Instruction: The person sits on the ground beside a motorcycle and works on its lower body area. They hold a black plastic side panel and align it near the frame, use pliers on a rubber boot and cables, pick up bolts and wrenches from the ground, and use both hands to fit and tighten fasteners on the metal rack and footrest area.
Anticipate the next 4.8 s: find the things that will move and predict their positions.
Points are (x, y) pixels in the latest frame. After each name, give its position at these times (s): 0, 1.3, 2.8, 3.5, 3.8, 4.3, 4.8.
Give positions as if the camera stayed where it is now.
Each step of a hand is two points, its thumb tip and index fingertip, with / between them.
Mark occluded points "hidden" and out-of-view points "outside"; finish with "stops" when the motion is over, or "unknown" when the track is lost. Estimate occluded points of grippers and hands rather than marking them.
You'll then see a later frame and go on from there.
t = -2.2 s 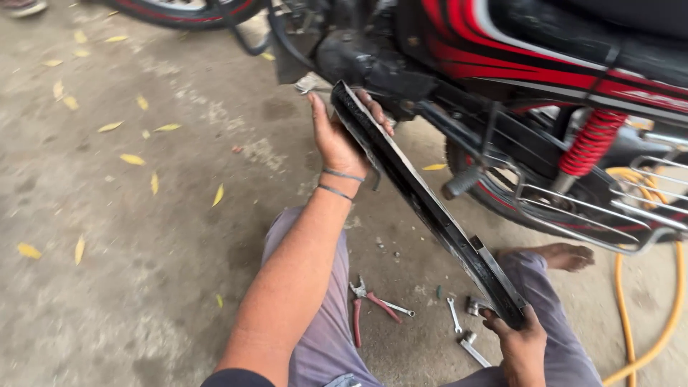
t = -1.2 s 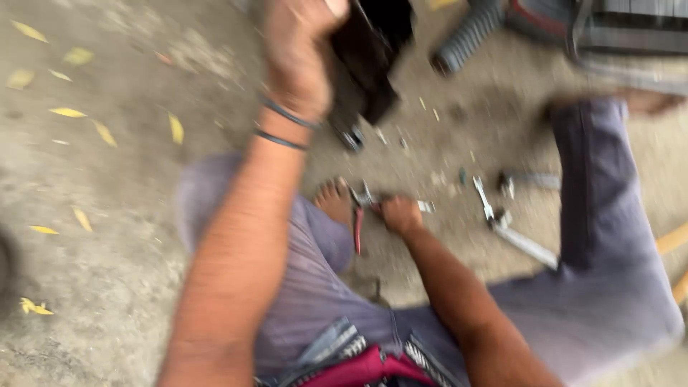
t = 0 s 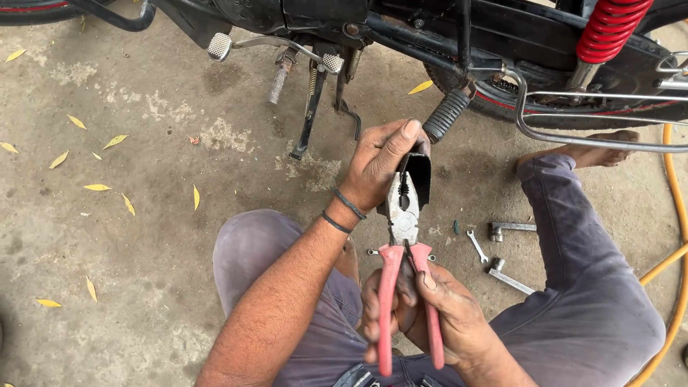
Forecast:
black chain cover panel: (415, 177) (456, 188) (437, 196) (433, 190) (430, 195) (440, 197) (433, 196)
red-handled pliers: (405, 249) (435, 267) (426, 265) (420, 286) (422, 290) (416, 282) (414, 286)
left hand: (411, 124)/(423, 153) (451, 136)/(457, 161) (435, 147)/(442, 175) (427, 137)/(436, 165) (430, 143)/(438, 171) stops
right hand: (428, 274)/(381, 264) (444, 297)/(412, 279) (433, 300)/(392, 294) (436, 317)/(384, 291) (439, 324)/(390, 290) (421, 309)/(385, 280) (426, 313)/(386, 286)

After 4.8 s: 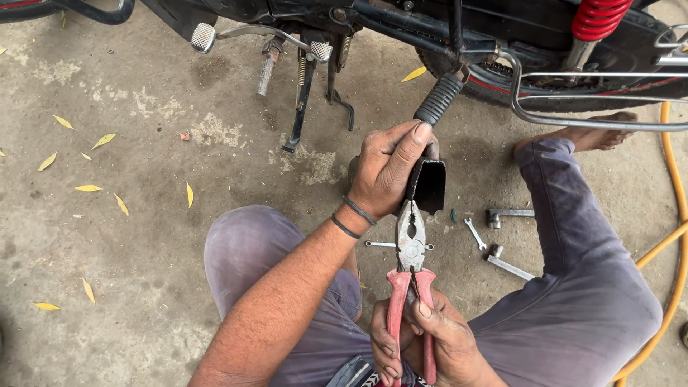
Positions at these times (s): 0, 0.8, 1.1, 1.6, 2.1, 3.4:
black chain cover panel: (428, 184) (420, 181) (420, 179) (401, 175) (381, 159) (419, 153)
red-handled pliers: (411, 275) (406, 278) (402, 277) (404, 285) (401, 260) (400, 287)
left hand: (424, 129)/(433, 156) (414, 124)/(427, 152) (408, 124)/(423, 149) (396, 116)/(413, 141) (353, 116)/(387, 131) (300, 108)/(326, 124)
right hand: (424, 302)/(383, 276) (422, 305)/(379, 287) (417, 305)/(375, 292) (420, 325)/(373, 309) (390, 289)/(397, 287) (536, 149)/(537, 152)

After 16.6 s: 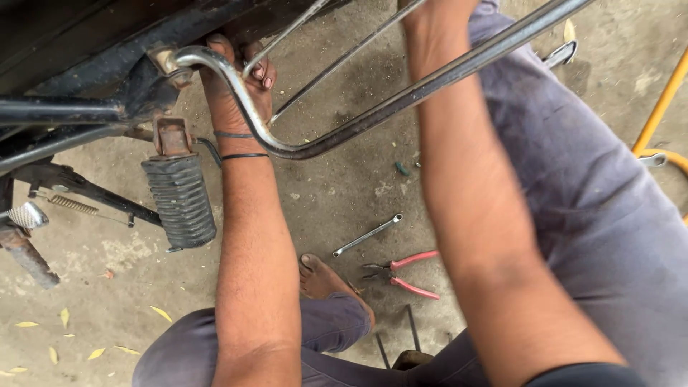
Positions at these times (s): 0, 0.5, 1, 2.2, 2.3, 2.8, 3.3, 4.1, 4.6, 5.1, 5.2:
black chain cover panel: (274, 15) hidden hidden (232, 41) (224, 41) (183, 38) (201, 56) (251, 39) hidden hidden hidden
left hand: (208, 32)/(226, 48) (218, 40)/(230, 40) (215, 48)/(234, 42) (213, 45)/(232, 48) (215, 48)/(232, 49) (216, 50)/(235, 42) (250, 38)/(254, 43) (243, 40)/(246, 34) unknown

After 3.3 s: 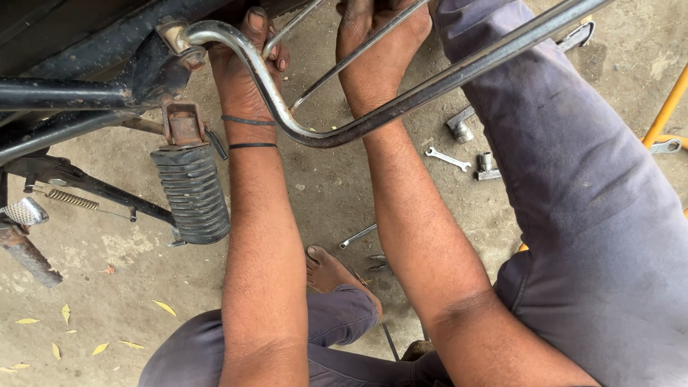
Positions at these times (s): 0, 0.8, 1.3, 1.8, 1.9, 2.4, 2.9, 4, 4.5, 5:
black chain cover panel: hidden (287, 5) hidden hidden hidden hidden (157, 128) stops
small open-ended wrench: (448, 159) (448, 159) (448, 159) (437, 160) (437, 159) (426, 152) (344, 136) outside outside outside
right hand: outside outside (420, 68)/(427, 67) (447, 146)/(448, 145) (450, 145)/(450, 143) (420, 149)/(437, 130) (346, 115)/(341, 99) outside outside outside

